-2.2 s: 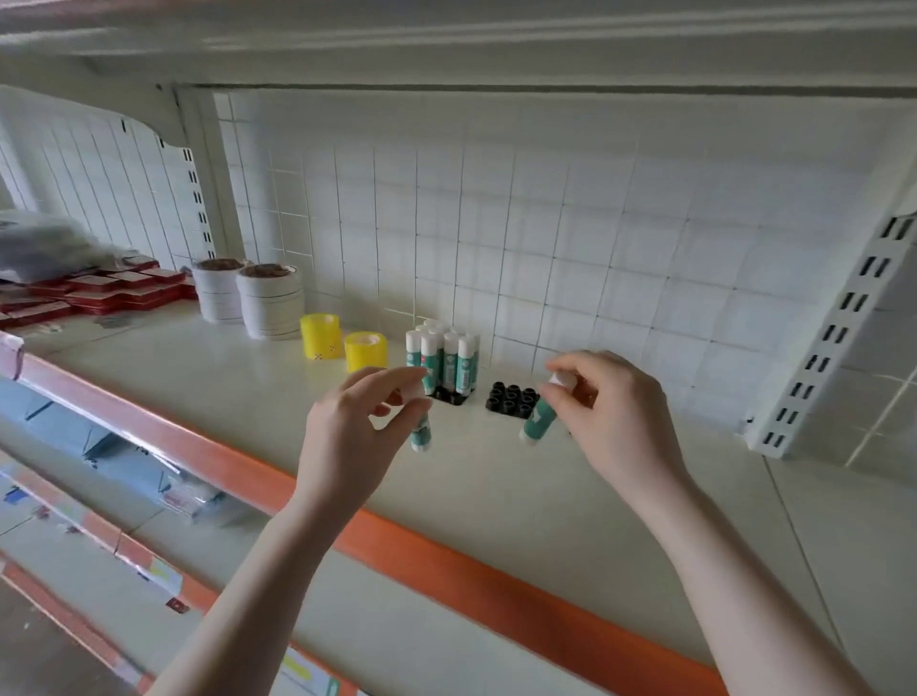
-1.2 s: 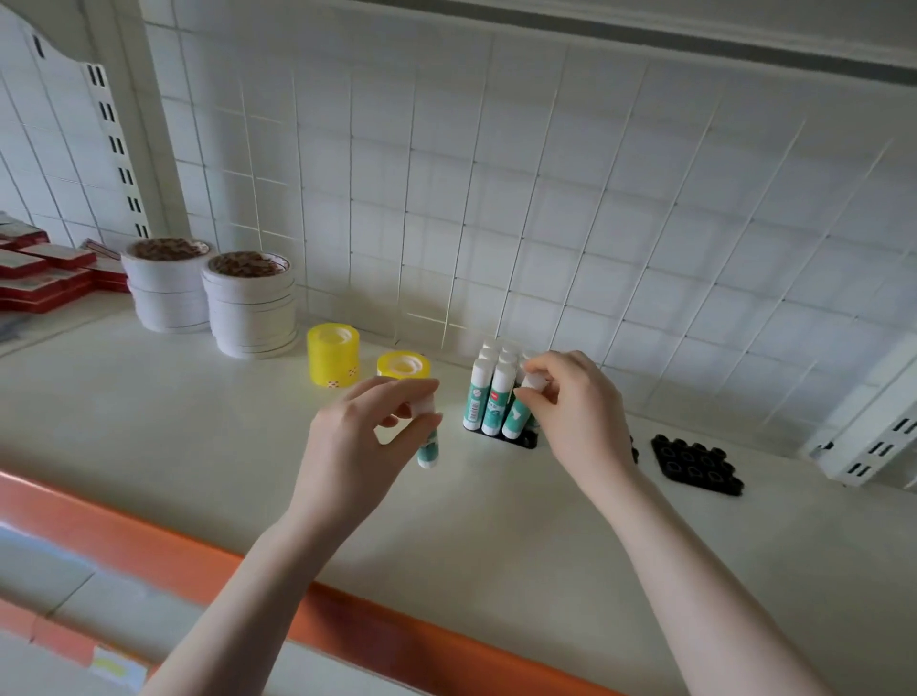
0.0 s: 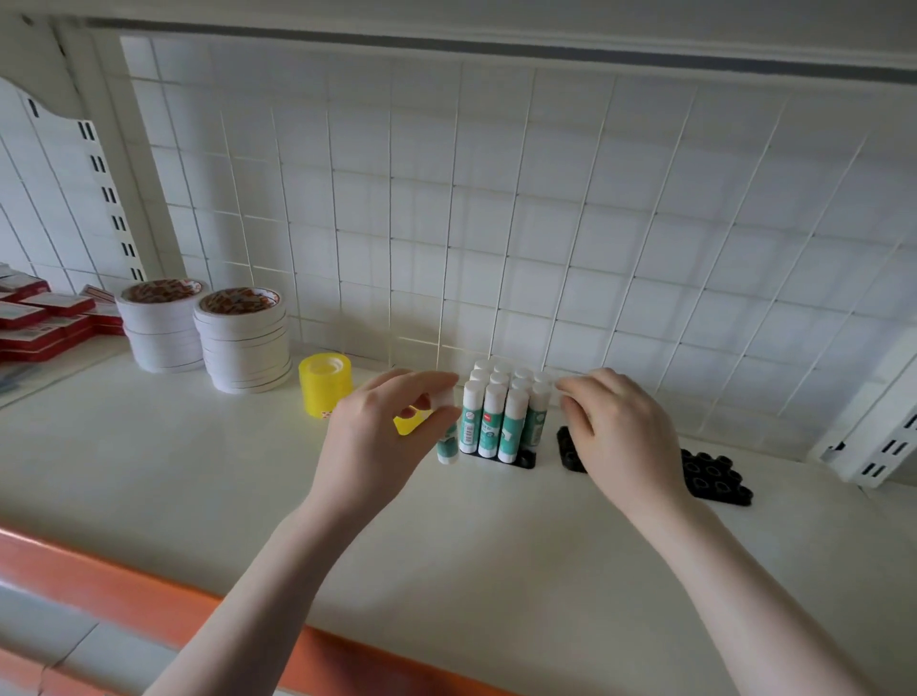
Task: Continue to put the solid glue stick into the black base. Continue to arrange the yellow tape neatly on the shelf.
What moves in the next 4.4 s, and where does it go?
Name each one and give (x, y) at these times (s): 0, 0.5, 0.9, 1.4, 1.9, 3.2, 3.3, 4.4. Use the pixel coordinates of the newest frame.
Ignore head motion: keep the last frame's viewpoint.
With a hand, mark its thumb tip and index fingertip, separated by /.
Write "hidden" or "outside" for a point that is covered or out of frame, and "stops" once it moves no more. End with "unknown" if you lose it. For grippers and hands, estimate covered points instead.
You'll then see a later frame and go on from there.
green and white glue stick: (446, 428) (532, 426) (538, 427) (539, 432) stops
left hand: (448, 406)/(455, 379) (548, 396)/(550, 372) (552, 406)/(550, 385) (548, 404)/(548, 389) (545, 406)/(545, 391) outside outside outside
right hand: (571, 399)/(565, 395) (625, 485)/(629, 466) (621, 452)/(619, 428) (626, 452)/(619, 428) (632, 450)/(625, 429) outside outside outside

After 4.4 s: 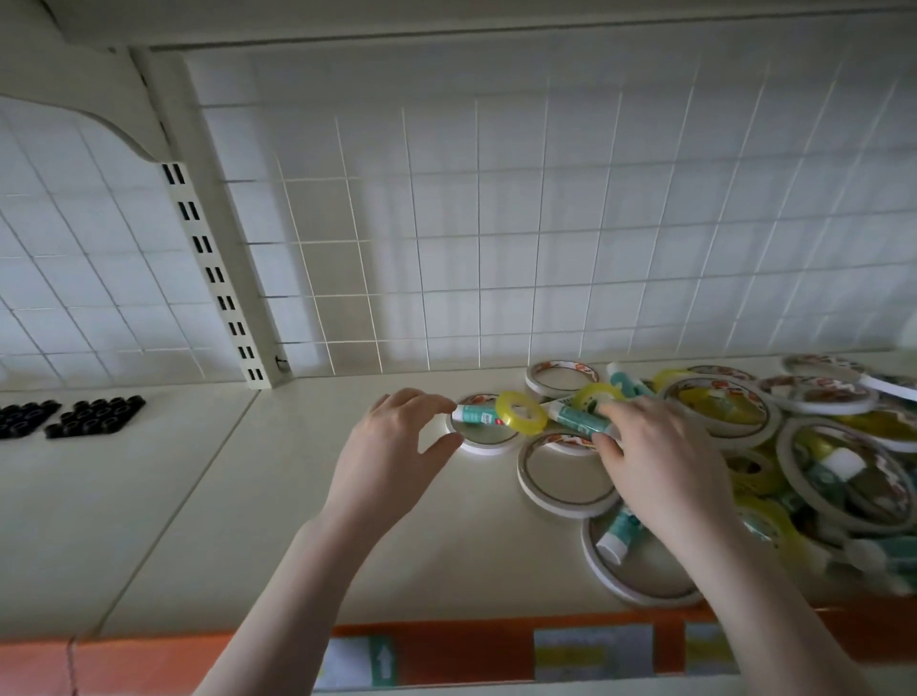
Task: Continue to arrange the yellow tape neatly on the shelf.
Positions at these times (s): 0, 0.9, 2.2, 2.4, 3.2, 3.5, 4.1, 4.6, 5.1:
green and white glue stick: (583, 420) (621, 425) (522, 449) (391, 465) outside outside outside outside outside
yellow tape roll: (521, 412) (519, 413) (376, 467) (265, 490) outside outside outside outside outside
left hand: (458, 434)/(455, 406) (497, 405)/(498, 378) (417, 486)/(371, 431) (296, 507)/(258, 451) outside outside outside outside outside
right hand: (596, 425)/(600, 406) (624, 441)/(633, 412) (518, 438)/(524, 417) (389, 451)/(394, 428) outside outside outside outside outside

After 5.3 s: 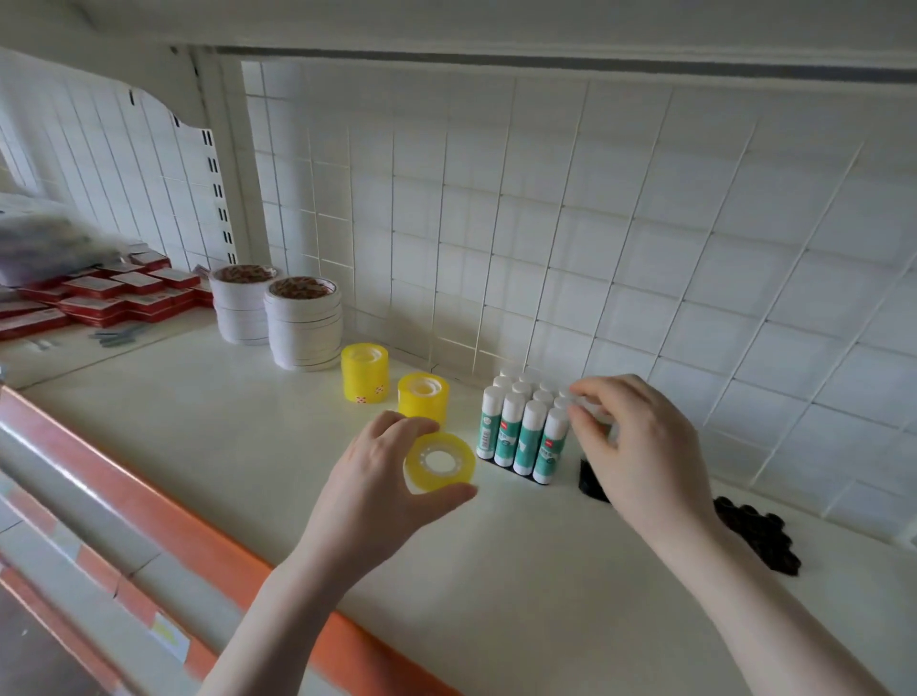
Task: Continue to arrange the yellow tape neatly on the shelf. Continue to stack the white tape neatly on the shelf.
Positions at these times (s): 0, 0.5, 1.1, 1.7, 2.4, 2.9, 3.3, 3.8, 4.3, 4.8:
yellow tape roll: (440, 464) (302, 358) (360, 351) stops
left hand: (476, 489)/(441, 426) (322, 378)/(316, 330) (373, 363)/(367, 327) (385, 362)/(374, 327) (381, 369)/(371, 323) (343, 391)/(343, 337) (430, 504)/(426, 441) outside/(860, 631) outside outside
right hand: (580, 406)/(577, 398) (416, 420)/(425, 412) (401, 466)/(399, 449) (403, 470)/(399, 449) (395, 483)/(400, 455) (477, 493)/(487, 467) (675, 616)/(706, 580) outside unknown

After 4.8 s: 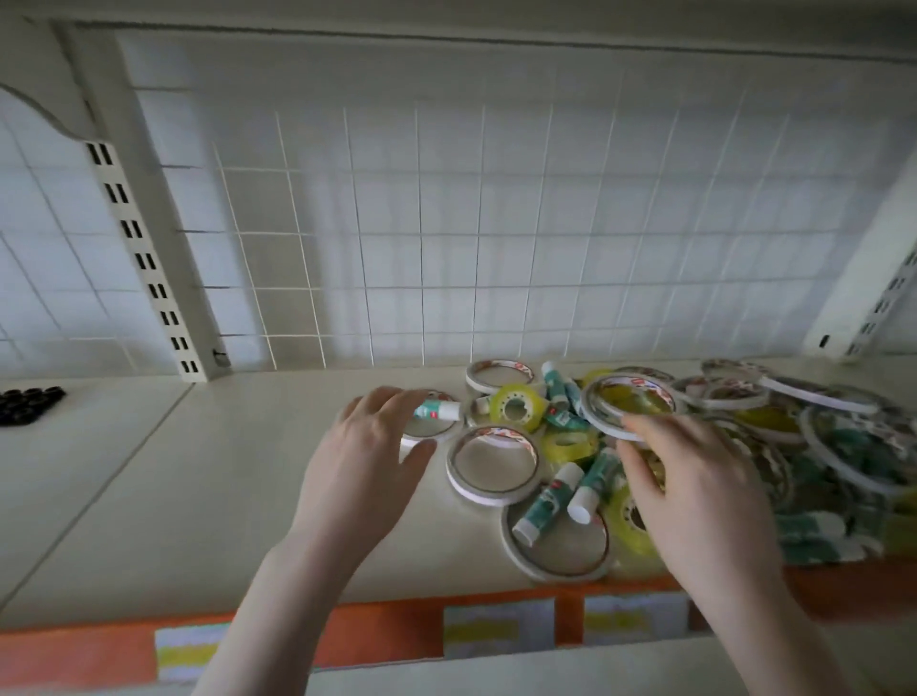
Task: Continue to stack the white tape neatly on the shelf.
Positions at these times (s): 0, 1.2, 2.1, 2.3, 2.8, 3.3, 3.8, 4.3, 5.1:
green and white glue stick: (433, 409) (422, 400) (408, 395) (409, 399) (394, 418) (62, 454) outside outside outside
yellow tape roll: (517, 409) (517, 409) (525, 408) (549, 386) (528, 417) (256, 473) outside outside outside
left hand: (427, 437)/(429, 388) (443, 378)/(449, 359) (418, 384)/(423, 362) (420, 389)/(422, 364) (400, 412)/(404, 378) (55, 448)/(44, 408) outside outside outside
right hand: (628, 451)/(630, 427) (521, 401)/(499, 363) (520, 423)/(511, 383) (530, 403)/(529, 349) (522, 438)/(524, 397) (184, 524)/(232, 470) outside outside outside

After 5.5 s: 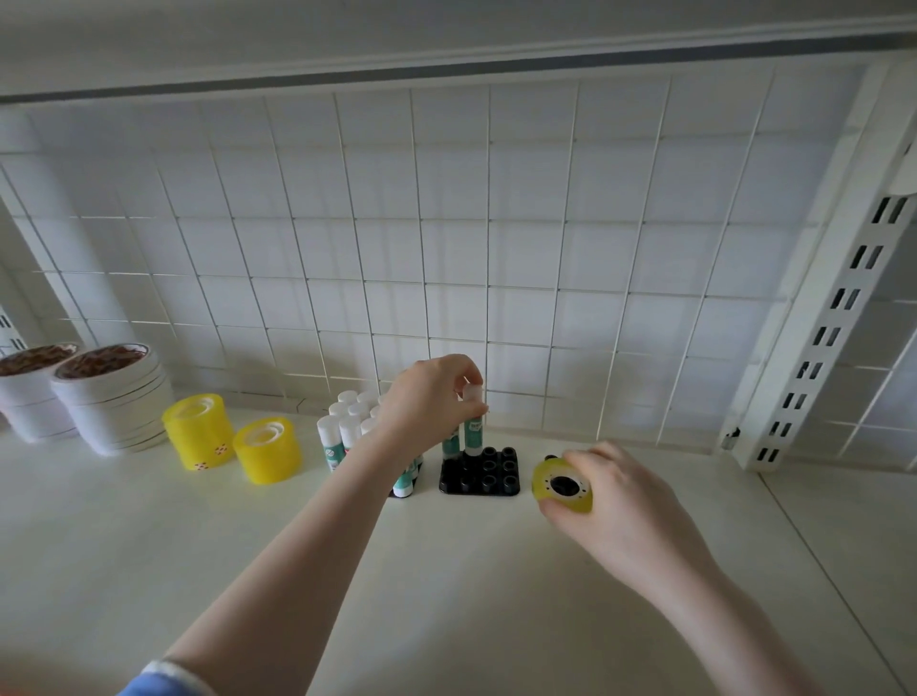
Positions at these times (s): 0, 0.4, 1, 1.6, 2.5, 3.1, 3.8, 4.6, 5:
yellow tape roll: (563, 487) (565, 489) (579, 490) (581, 472) (239, 408) (194, 396) (192, 402) (181, 403) (181, 403)
left hand: (481, 401)/(478, 382) (472, 401)/(474, 390) (472, 405)/(479, 392) (470, 393)/(471, 359) (97, 502)/(95, 476) (86, 500)/(97, 469) (84, 499)/(94, 466) (90, 506)/(99, 469) (201, 532)/(196, 487)
right hand: (534, 478)/(548, 445) (536, 480)/(548, 444) (551, 482)/(564, 451) (550, 469)/(567, 433) (209, 417)/(240, 379) (171, 406)/(204, 394) (164, 425)/(198, 380) (214, 398)/(233, 358) (422, 522)/(430, 481)

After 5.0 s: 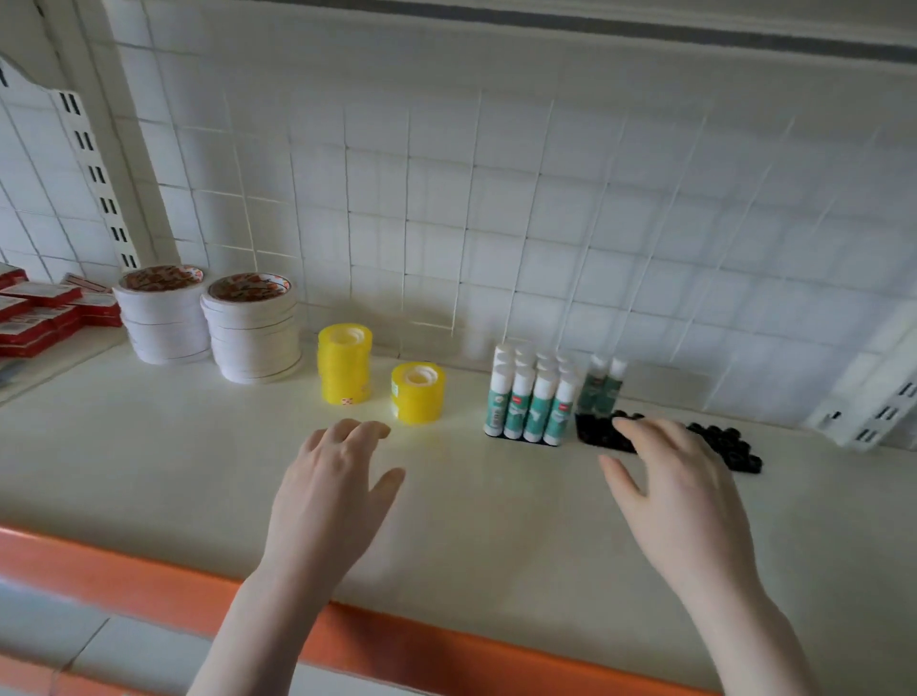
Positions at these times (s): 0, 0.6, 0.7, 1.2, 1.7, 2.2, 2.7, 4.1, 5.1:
white tape roll: hidden outside outside outside outside outside outside (426, 489) (102, 271)
white tape roll: hidden outside outside outside outside outside outside (625, 435) (255, 272)
left hand: (402, 461)/(385, 420) outside/(891, 522) outside outside outside outside outside (466, 559)/(449, 552) (94, 303)/(90, 296)
right hand: (610, 469)/(621, 432) outside outside outside outside outside outside (636, 519)/(651, 505) (233, 288)/(223, 285)

